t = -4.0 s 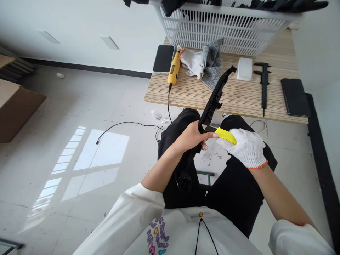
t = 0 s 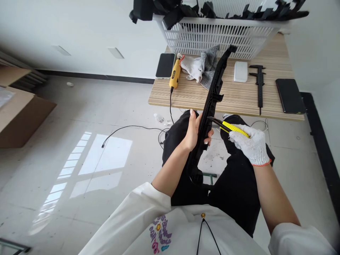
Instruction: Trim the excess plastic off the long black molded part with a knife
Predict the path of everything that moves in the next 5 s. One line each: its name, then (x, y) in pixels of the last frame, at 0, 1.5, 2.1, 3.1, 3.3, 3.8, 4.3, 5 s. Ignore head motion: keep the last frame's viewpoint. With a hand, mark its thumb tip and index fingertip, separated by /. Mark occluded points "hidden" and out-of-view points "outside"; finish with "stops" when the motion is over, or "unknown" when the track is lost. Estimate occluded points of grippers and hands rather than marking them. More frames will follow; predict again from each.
long black molded plastic part: (208, 115) (212, 122) (207, 124) (209, 143) (210, 137) (211, 134) stops
yellow utility knife: hidden (240, 116) hidden (239, 107) (242, 111) (244, 111) (241, 109) (248, 108)
left hand: (191, 107)/(213, 120) (223, 139)/(218, 132) (217, 147)/(206, 138) (202, 139)/(214, 153) (202, 138)/(214, 152) (202, 139)/(212, 152) (202, 139)/(213, 153) (204, 141)/(215, 155)

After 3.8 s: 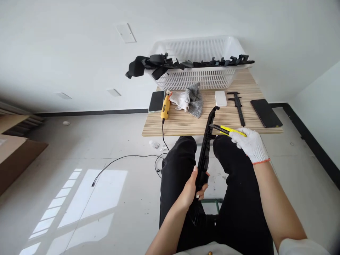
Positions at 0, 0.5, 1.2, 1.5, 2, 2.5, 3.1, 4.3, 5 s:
long black molded plastic part: (204, 157) (205, 156) (206, 156) (206, 156) (205, 154) (203, 135) (187, 105) hidden (203, 131)
yellow utility knife: (229, 131) (226, 130) (233, 128) (233, 130) (234, 133) (241, 129) (250, 146) hidden hidden
left hand: (195, 164)/(208, 175) (196, 164)/(209, 176) (198, 165)/(212, 178) (199, 165)/(211, 177) (198, 164)/(210, 174) (219, 189)/(208, 157) (239, 217)/(194, 129) unknown
right hand: (230, 133)/(231, 135) (228, 131)/(230, 132) (233, 132)/(234, 134) (233, 134)/(234, 136) (235, 136)/(236, 138) (243, 133)/(243, 134) (249, 154)/(247, 143) unknown

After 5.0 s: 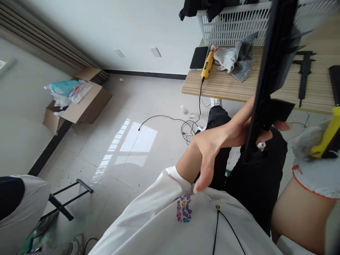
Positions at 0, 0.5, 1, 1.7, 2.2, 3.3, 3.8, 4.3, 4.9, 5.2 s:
long black molded plastic part: (271, 67) (239, 99) (242, 111) (248, 110) (245, 105) (250, 96) (247, 98) (247, 97) (246, 97) (243, 95)
yellow utility knife: hidden (272, 129) (262, 125) (263, 115) (266, 116) (270, 143) (270, 145) (272, 146) (268, 141) (261, 139)
left hand: (243, 87)/(268, 96) (224, 109)/(243, 117) (226, 117)/(244, 123) (241, 137)/(241, 133) (240, 138)/(240, 133) (247, 148)/(244, 132) (247, 146)/(242, 133) (231, 127)/(240, 125) (234, 132)/(237, 121) (230, 129)/(230, 113)

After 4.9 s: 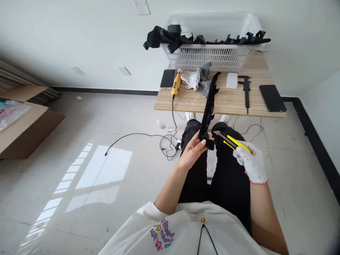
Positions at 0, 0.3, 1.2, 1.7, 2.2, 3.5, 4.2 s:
long black molded plastic part: (209, 109) (207, 108) (209, 105) (210, 103) (210, 101) (210, 112) (210, 113)
yellow utility knife: (234, 142) (229, 142) (221, 130) (221, 131) (221, 133) (224, 139) (221, 139)
left hand: (205, 140)/(206, 130) (201, 138)/(200, 124) (206, 136)/(206, 128) (207, 137)/(209, 134) (206, 135)/(210, 133) (211, 147)/(203, 132) (210, 148)/(204, 132)
right hand: (234, 149)/(232, 144) (230, 147)/(228, 144) (224, 132)/(224, 131) (221, 133)/(221, 131) (221, 135)/(220, 132) (225, 144)/(225, 137) (222, 142)/(222, 137)

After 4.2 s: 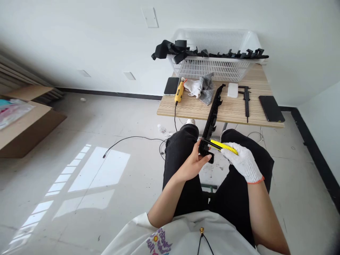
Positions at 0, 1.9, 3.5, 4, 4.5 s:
long black molded plastic part: (211, 120) (213, 119) (216, 110) stops
yellow utility knife: (221, 146) (245, 122) hidden (229, 130) (229, 130)
left hand: (210, 155)/(204, 139) (208, 145)/(207, 144) (206, 134)/(208, 146) (204, 135)/(207, 146) (203, 135)/(206, 146)
right hand: (223, 149)/(222, 144) (249, 125)/(248, 122) unknown

